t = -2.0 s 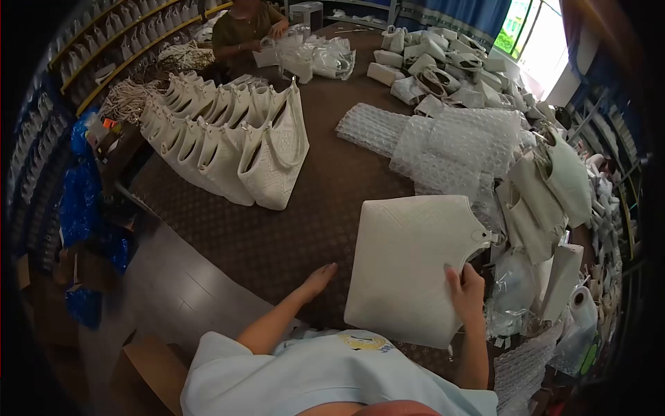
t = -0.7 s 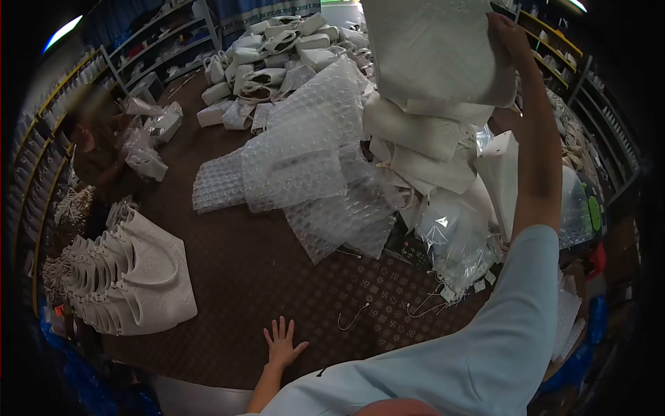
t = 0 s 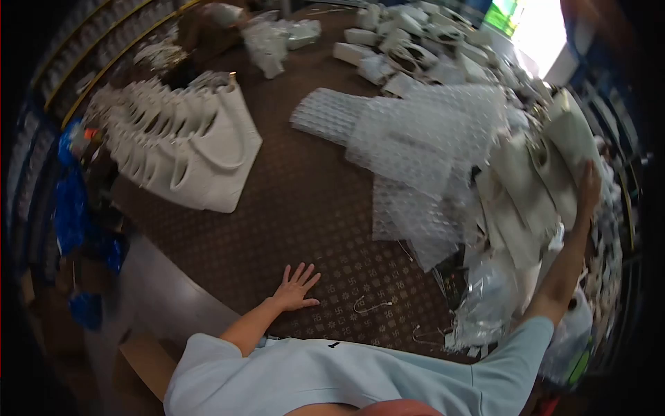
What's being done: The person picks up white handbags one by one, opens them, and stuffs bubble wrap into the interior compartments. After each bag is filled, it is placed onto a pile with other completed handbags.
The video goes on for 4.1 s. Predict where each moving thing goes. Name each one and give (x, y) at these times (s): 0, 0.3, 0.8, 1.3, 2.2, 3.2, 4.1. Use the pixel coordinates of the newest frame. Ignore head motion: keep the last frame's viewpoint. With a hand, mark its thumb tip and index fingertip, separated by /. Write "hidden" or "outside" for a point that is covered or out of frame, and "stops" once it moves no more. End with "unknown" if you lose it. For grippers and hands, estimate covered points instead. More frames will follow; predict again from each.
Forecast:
white handbag: (224, 152) (224, 152) (221, 155) (313, 282) (313, 311) (347, 285) (335, 286)
bubble wrap sheet: (452, 120) (452, 120) (452, 120) (452, 120) (452, 120) (452, 120) (356, 163)
left hand: (317, 300)/(315, 271) (284, 259)/(282, 237) (195, 170)/(191, 167) (251, 259)/(256, 256) (249, 329)/(267, 324) (315, 302)/(325, 274) (258, 106)/(283, 141)
right hand: (583, 164)/(590, 159) (484, 170)/(486, 161) (287, 287)/(292, 283) (384, 321)/(421, 306) (378, 311)/(388, 309) (423, 194)/(427, 175) (361, 230)/(370, 224)

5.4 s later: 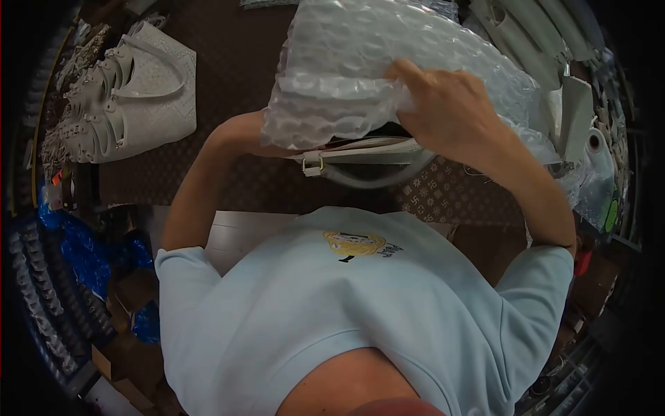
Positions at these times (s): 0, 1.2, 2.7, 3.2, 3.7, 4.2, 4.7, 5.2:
white handbag: (359, 149) (356, 166) (351, 159) (355, 168) (351, 141) (358, 144) stops
bubble wrap sheet: (390, 73) (363, 80) (348, 141) (362, 152) (354, 135) stops
bubble wrap sheet: outside outside outside outside outside (308, 17) (298, 43) (422, 28)
left hand: (310, 155)/(326, 139) (366, 180)/(349, 189) (317, 145)/(320, 140) (326, 170)/(341, 147) (305, 86)/(316, 86) (284, 56)/(283, 53) (264, 69)/(261, 65) (253, 37)/(299, 30)
right hand: (408, 109)/(395, 78) (345, 146)/(341, 136) (401, 185)/(397, 180) (416, 192)/(405, 188) (376, 18)/outside (325, 40)/(324, 29) (349, 28)/(354, 25) outside

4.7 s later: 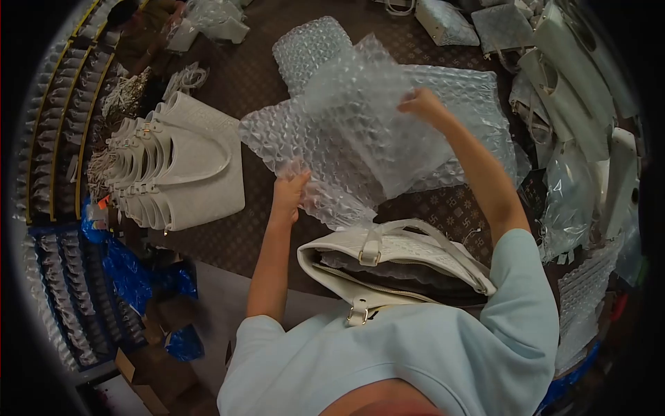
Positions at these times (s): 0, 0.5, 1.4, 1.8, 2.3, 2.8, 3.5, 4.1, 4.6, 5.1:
white handbag: (393, 270) (393, 270) (401, 310) (416, 311) (413, 315) (410, 316) (420, 295) (441, 281) (453, 280) (451, 284)
bubble wrap sheet: (343, 135) (473, 191) (425, 239) (422, 242) (427, 257) (441, 246) (433, 239) (442, 256) (453, 275) (445, 280)
left hand: (308, 171)/(306, 161) (286, 281)/(336, 234) (380, 328)/(384, 317) (395, 330)/(383, 327) (394, 328)/(389, 318) (382, 333)/(376, 325) (361, 258)/(359, 235) (369, 264)/(376, 243) stops
right hand: (397, 110)/(402, 101) (436, 154)/(436, 89) (443, 269)/(436, 246) (444, 266)/(432, 242) (453, 286)/(448, 261) (422, 294)/(418, 273) (378, 285)/(380, 272) (363, 262)/(365, 255) (442, 295)/(445, 283) (412, 287)/(411, 275)

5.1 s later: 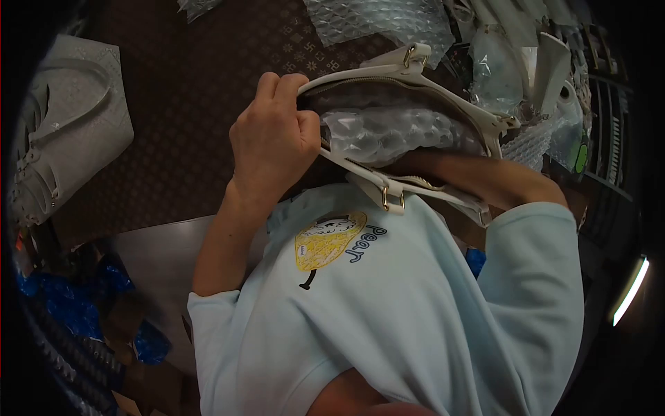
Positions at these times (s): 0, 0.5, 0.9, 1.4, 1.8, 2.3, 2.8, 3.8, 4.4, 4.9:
white handbag: (403, 130) (390, 138) (395, 152) (346, 158) (349, 173) (356, 158) (362, 167) (348, 137) (351, 152) (353, 154)
bubble wrap sheet: hidden hidden hidden (335, 128) (363, 139) (351, 120) (350, 129) (334, 117) (342, 127) (342, 131)
bubble wrap sheet: (390, 133) (345, 135) (339, 155) (334, 171) (354, 189) (360, 181) (365, 187) (361, 153) (363, 162) (357, 173)
left hand: (296, 111)/(301, 87) (295, 106)/(301, 91) (307, 110)/(314, 101) (221, 138)/(237, 121) (327, 191)/(340, 180) (318, 177)/(311, 152) (305, 188)/(289, 181) (326, 210)/(326, 156) (304, 208)/(297, 188) (307, 210)/(289, 206)
right hand: (352, 151)/(345, 142) (387, 154)/(362, 122) (336, 164)/(327, 149) (387, 182)/(374, 150) (391, 192)/(375, 163) (413, 159)/(409, 147) (422, 143)/(421, 137) (414, 182)/(398, 123) (429, 150)/(414, 134) (427, 149)/(423, 146)

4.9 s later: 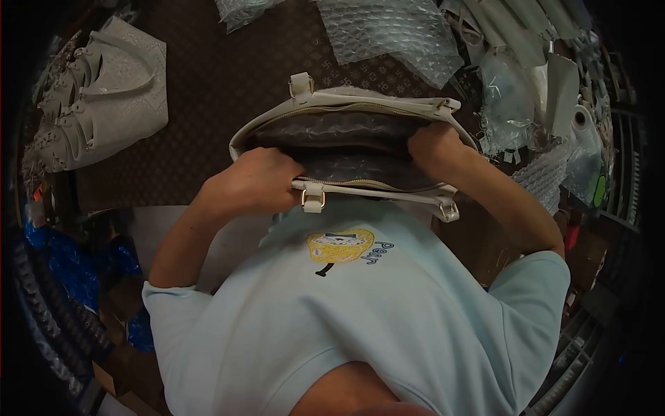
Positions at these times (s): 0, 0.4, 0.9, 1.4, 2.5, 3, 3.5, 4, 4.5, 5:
white handbag: (351, 149) (352, 151) (338, 97) (346, 81) (347, 104) (351, 113) (348, 107) (347, 91) (370, 70) hidden
bubble wrap sheet: (343, 128) (341, 129) (336, 82) (333, 70) hidden (339, 80) (342, 85) (334, 72) (368, 52) hidden
bubble wrap sheet: (353, 166) (354, 167) (354, 111) (359, 93) hidden (372, 149) (365, 137) (360, 114) (371, 89) hidden
left hand: (302, 189)/(288, 187) (310, 189)/(294, 172) (287, 133)/(279, 126) (280, 134)/(274, 128) (275, 138)/(283, 137) (273, 143)/(281, 144) (275, 137)/(282, 138) (305, 137)/(325, 107) (241, 66)/(282, 22) unknown
right hand: (425, 154)/(422, 152) (425, 157)/(424, 157) (441, 93)/(432, 85) (381, 207)/(359, 190) (329, 135)/(332, 134) (345, 113)/(343, 112) (340, 126)/(330, 118) (363, 103)/(364, 112) (429, 44)/(421, 72) unknown

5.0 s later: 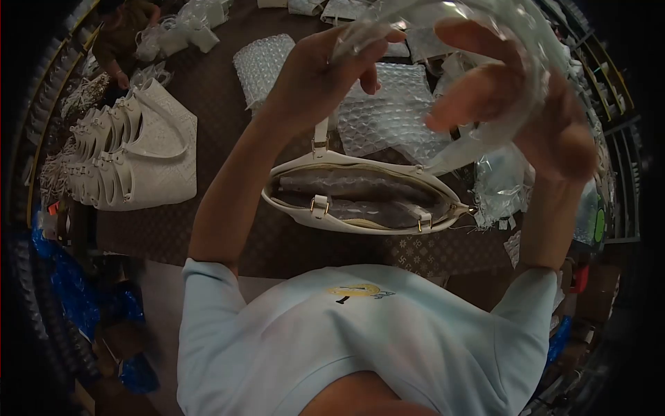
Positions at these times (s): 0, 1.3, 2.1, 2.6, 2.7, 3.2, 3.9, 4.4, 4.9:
white handbag: (362, 194) (347, 184) (350, 201) (349, 203) (348, 204) (364, 204) (380, 201) (476, 174) (583, 170)
bubble wrap sheet: (359, 182) hidden hidden hidden hidden (363, 184) (383, 186) hidden hidden
bubble wrap sheet: (362, 211) (373, 210) (386, 232) (375, 234) (371, 233) (361, 221) (374, 216) (488, 184) hidden
left hand: (383, 55)/(395, 38) (355, 213)/(337, 208) (360, 230)/(338, 234) (355, 225)/(339, 226) (352, 216)/(342, 219) (329, 182)/(330, 139) (296, 174)/(289, 147) (290, 178)/(292, 171) (312, 226)/(307, 219)
right hand: (522, 121)/(463, 56) (377, 189)/(377, 185) (346, 224)/(344, 225) (333, 209)/(328, 215) (340, 211)/(336, 218) (427, 211)/(419, 187) (428, 207)/(423, 194) (513, 227)/(504, 224) (572, 208)/(568, 197)

